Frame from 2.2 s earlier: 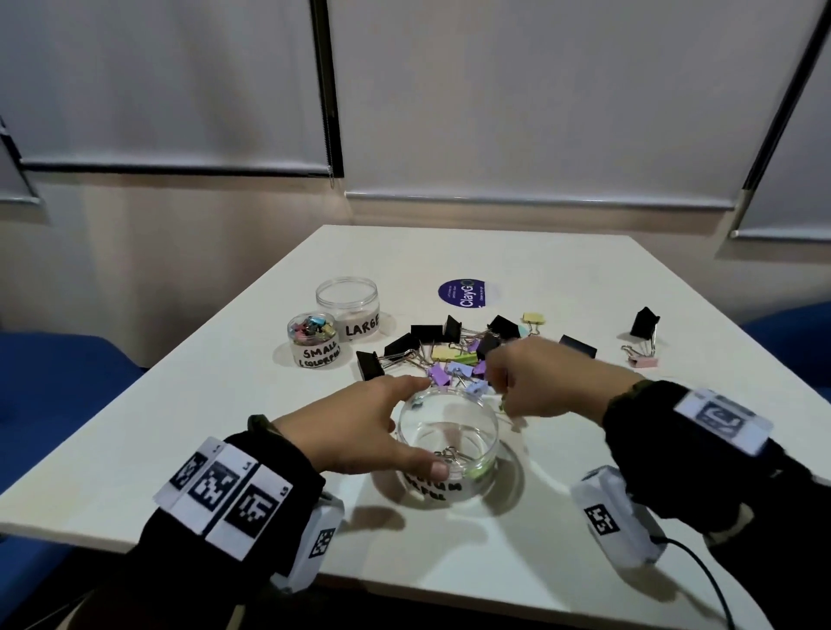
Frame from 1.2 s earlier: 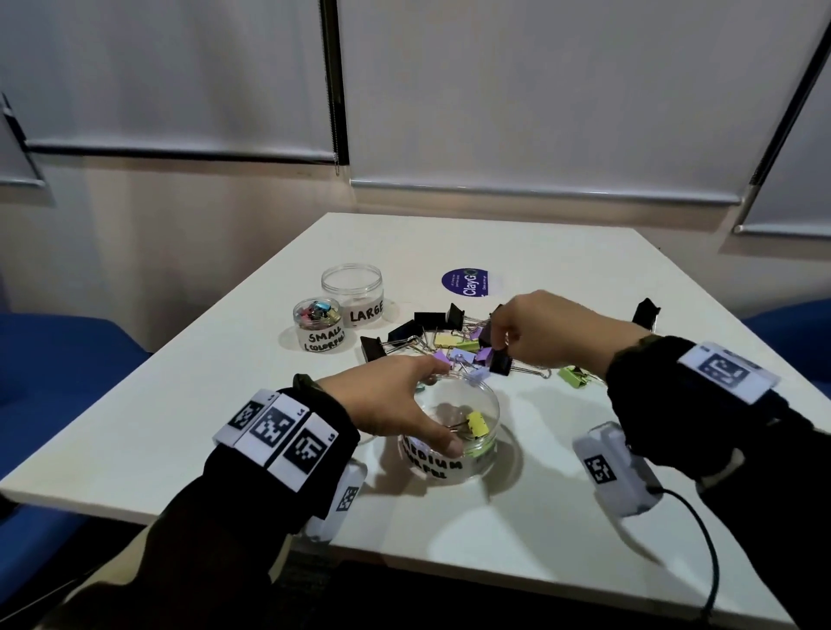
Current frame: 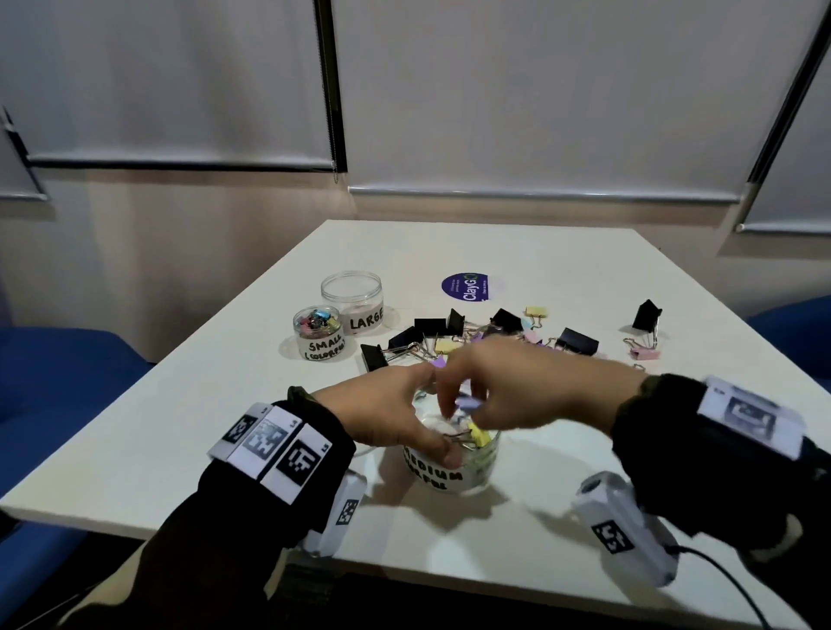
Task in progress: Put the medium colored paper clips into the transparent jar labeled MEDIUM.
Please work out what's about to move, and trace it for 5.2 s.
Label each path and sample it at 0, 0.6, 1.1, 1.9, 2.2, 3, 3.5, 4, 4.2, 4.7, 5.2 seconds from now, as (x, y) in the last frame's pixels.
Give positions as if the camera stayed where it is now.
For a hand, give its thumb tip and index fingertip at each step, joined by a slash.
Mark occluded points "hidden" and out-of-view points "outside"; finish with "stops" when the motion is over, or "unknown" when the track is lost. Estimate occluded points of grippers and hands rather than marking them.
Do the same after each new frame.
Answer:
clear jar labeled MEDIUM: (452, 444) (452, 435) (469, 433) (475, 438) (475, 439) (485, 442) (484, 432) (489, 434) (489, 442) (490, 435) (477, 445)
yellow binder clip: hidden hidden hidden (560, 398) (553, 405) (493, 422) (444, 436) stops
lime green binder clip: hidden hidden (574, 379) (541, 401) (541, 401) (541, 401) (541, 401) (535, 386) (488, 416) hidden hidden
left hand: (454, 457)/(457, 388) (459, 459)/(451, 372) (487, 462)/(457, 370) (475, 468)/(463, 372) (469, 469)/(464, 372) (412, 403)/(437, 377) (456, 408)/(463, 364) (468, 465)/(476, 367) (449, 455)/(471, 376) (428, 400)/(462, 365) (480, 449)/(464, 372)
right hand: (470, 409)/(443, 417) (531, 349)/(517, 354) (613, 388)/(573, 368) (565, 381)/(548, 377) (553, 416)/(556, 391) (469, 416)/(460, 421) (541, 365)/(533, 350) (550, 393)/(521, 368) (508, 420)/(473, 398) (524, 356)/(512, 345) (496, 401)/(480, 372)

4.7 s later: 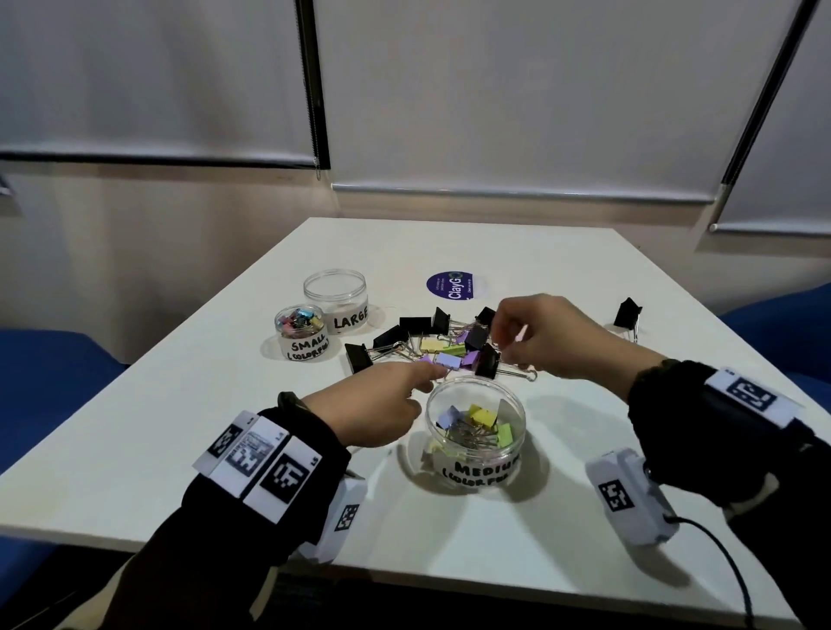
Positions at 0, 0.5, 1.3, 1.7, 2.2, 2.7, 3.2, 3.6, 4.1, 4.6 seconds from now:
clear jar labeled MEDIUM: (475, 434) (463, 445) (410, 458) (410, 454) (419, 471) (426, 456) (423, 456) (419, 460) (426, 453) (440, 446)
mint green binder clip: hidden hidden (402, 391) (423, 360) hidden hidden hidden hidden hidden hidden
purple binder clip: (428, 365) (428, 365) (428, 365) (428, 365) (428, 365) (428, 367) (443, 355) (468, 392) (500, 440) (500, 440)
left hand: (413, 400)/(447, 364) (466, 449)/(449, 372) (411, 491)/(394, 382) (378, 498)/(393, 381) (376, 485)/(398, 387) (442, 478)/(422, 380) (421, 498)/(412, 383) (414, 494)/(410, 383) (422, 491)/(415, 382) (437, 479)/(426, 378)
right hand: (509, 355)/(497, 343) (481, 400)/(465, 371) (410, 409)/(392, 380) (437, 369)/(404, 349) (429, 439)/(385, 457) (442, 368)/(412, 351) (440, 367)/(428, 357) (441, 456)/(439, 451) (554, 352)/(547, 342) (599, 387)/(587, 372)

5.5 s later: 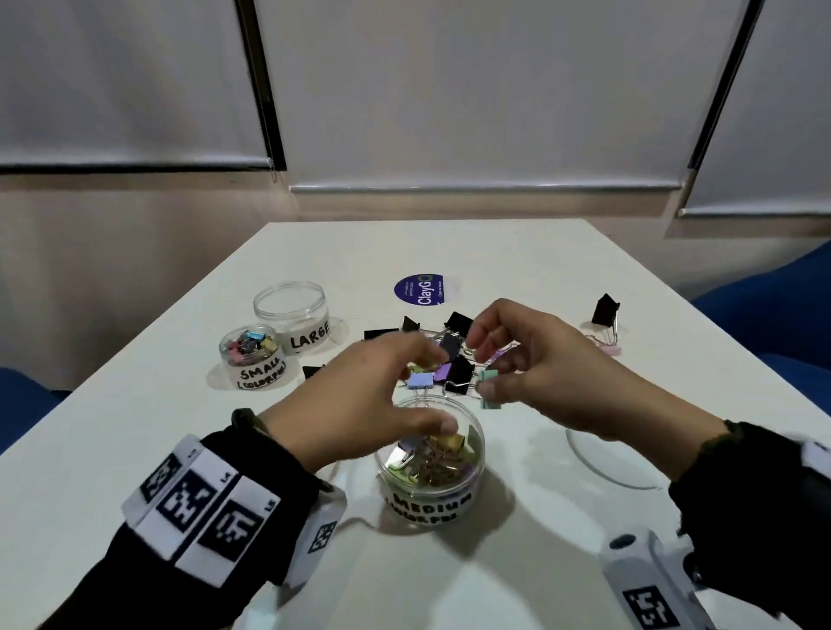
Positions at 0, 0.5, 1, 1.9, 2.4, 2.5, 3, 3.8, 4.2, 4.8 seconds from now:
clear jar labeled MEDIUM: (431, 462) (431, 462) (431, 462) (431, 462) (431, 462) (431, 462) (431, 462) (441, 452) (454, 419) (458, 408)
mint green binder clip: (490, 388) (458, 421) (476, 421) (476, 421) (476, 421) (476, 421) (476, 421) (476, 421) (476, 421) hidden
light blue binder clip: (419, 381) hidden hidden (424, 376) (427, 373) (424, 363) (396, 338) (422, 394) (450, 364) (450, 364)
left hand: (461, 426)/(455, 358) (444, 416)/(446, 402) (465, 429)/(438, 417) (412, 390)/(433, 367) (423, 382)/(418, 369) (422, 375)/(420, 361) (389, 359)/(424, 332) (438, 416)/(442, 404) (387, 347)/(405, 341) (402, 368)/(419, 348)
right hand: (479, 394)/(468, 355) (470, 400)/(479, 386) (486, 421)/(470, 400) (544, 403)/(530, 380) (485, 402)/(452, 385) (463, 411)/(433, 416) (466, 393)/(449, 398) (476, 450)/(466, 420) (486, 434)/(489, 415) (484, 423)/(494, 405)

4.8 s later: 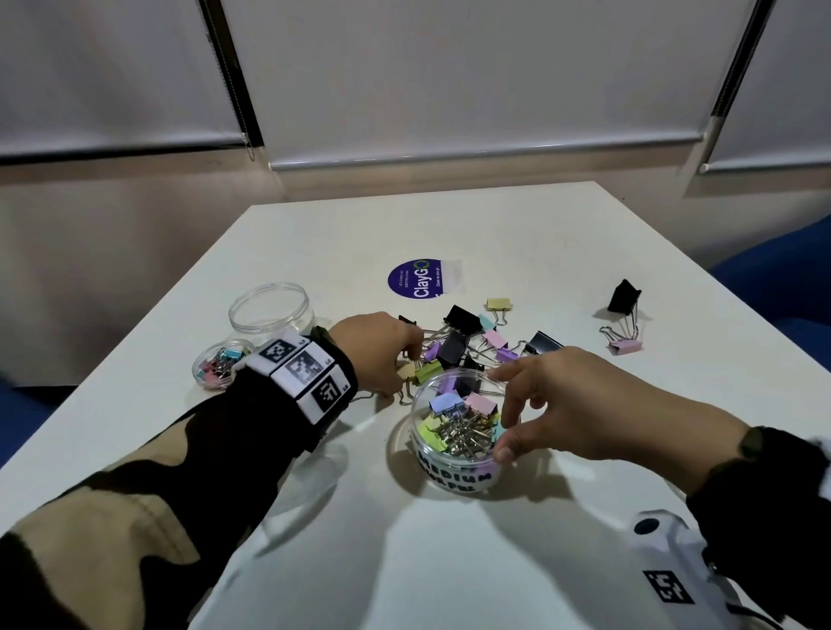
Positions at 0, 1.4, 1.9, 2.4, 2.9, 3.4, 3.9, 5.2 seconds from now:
pale yellow binder clip: (406, 370) (421, 419) stops
lime green binder clip: (428, 370) (428, 370) (427, 358) (417, 325) (455, 438) (442, 452) stops
purple binder clip: (432, 351) (432, 351) (432, 351) (432, 351) (432, 351) (432, 351) hidden (469, 443)
left hand: (398, 379)/(415, 355) (413, 342)/(436, 337) (427, 375)/(435, 358) (430, 339)/(436, 326) (450, 438)/(477, 430) (414, 326)/(444, 342) (436, 351)/(443, 342) (452, 440)/(465, 429)
right hand: (489, 461)/(500, 434) (483, 462)/(499, 437) (483, 462)/(500, 435) (485, 461)/(501, 436) (484, 461)/(498, 434) (479, 461)/(496, 436) (480, 461)/(501, 433) (486, 460)/(476, 364)

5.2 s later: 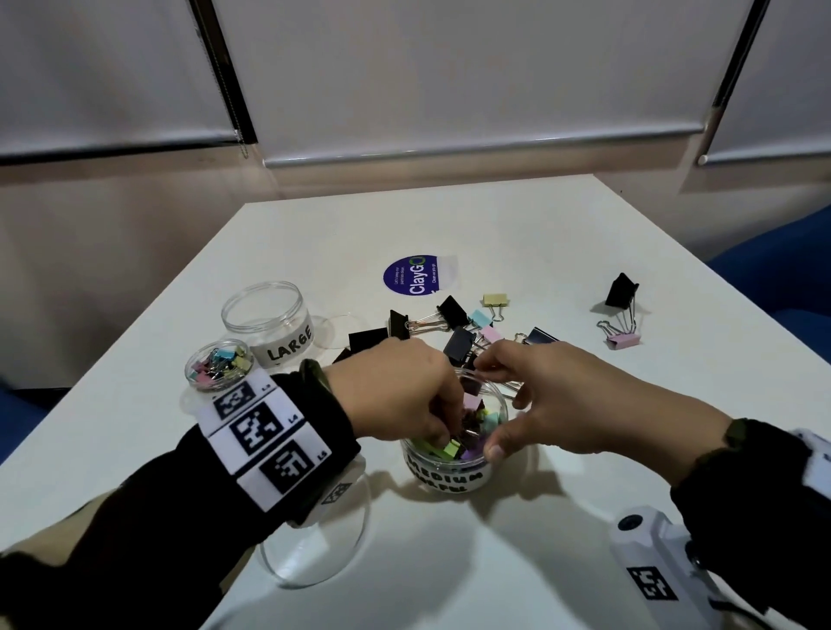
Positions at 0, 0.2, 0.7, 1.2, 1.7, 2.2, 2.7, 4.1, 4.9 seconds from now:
clear jar labeled MEDIUM: (453, 435) (454, 436) (450, 432) (437, 446) (437, 446) (437, 446) (437, 446) (459, 444) (454, 449)
purple binder clip: (442, 382) (442, 382) (442, 382) (434, 378) (432, 364) (405, 383) (475, 440) (483, 448) (483, 448)
purple binder clip: (509, 351) (509, 351) (509, 351) (509, 351) (509, 351) (509, 351) (509, 351) (533, 346) (457, 400)
left hand: (448, 438)/(461, 428) (447, 443)/(458, 437) (420, 343)/(432, 337) (435, 395)/(441, 372) (428, 377)/(441, 361) (416, 400)/(418, 382) (472, 458)/(497, 428) (456, 491)/(460, 372) (453, 489)/(452, 380)
right hand: (482, 459)/(472, 361) (480, 460)/(471, 368) (477, 460)/(470, 373) (480, 430)/(425, 426) (478, 423)/(458, 428) (447, 432)/(489, 443) (513, 381)/(529, 398) (531, 322)/(511, 340) (466, 388)/(446, 381)

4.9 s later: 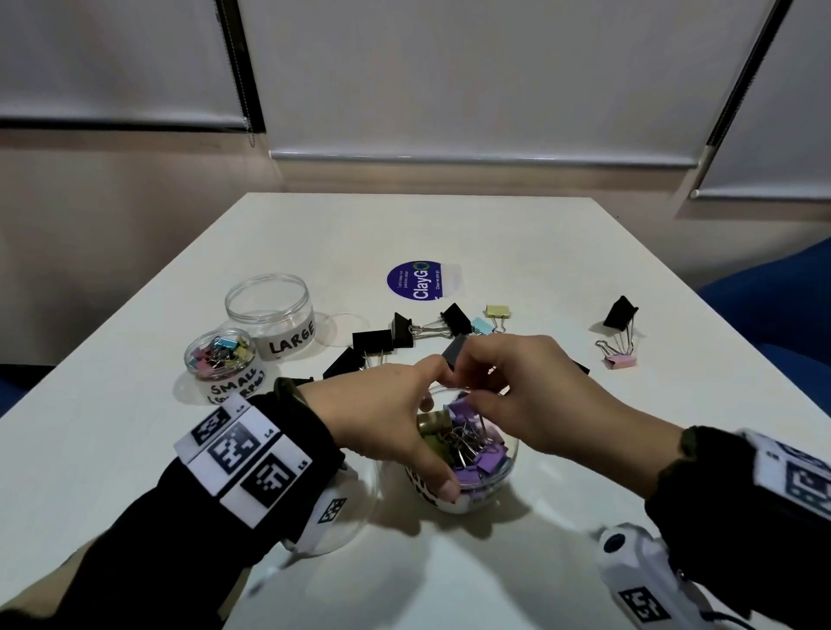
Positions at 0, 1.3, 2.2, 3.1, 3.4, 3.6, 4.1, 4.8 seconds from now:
pink binder clip: hidden hidden (503, 386) (491, 419) (491, 419) (491, 419) (491, 419) hidden
turquoise binder clip: (482, 326) (482, 326) (482, 326) (482, 326) (482, 326) (485, 329) (490, 344) hidden
left hand: (458, 495)/(459, 387) (468, 485)/(457, 401) (479, 501)/(464, 419) (478, 490)/(482, 396) (476, 473)/(478, 366) (471, 470)/(480, 369) (469, 472)/(477, 368) (472, 477)/(481, 367)
right hand: (475, 395)/(457, 387) (520, 365)/(509, 352) (503, 407)/(488, 381) (509, 319)/(493, 309) (518, 331)/(481, 302) (502, 348)/(477, 325) (508, 353)/(488, 334) (468, 472)/(490, 433)

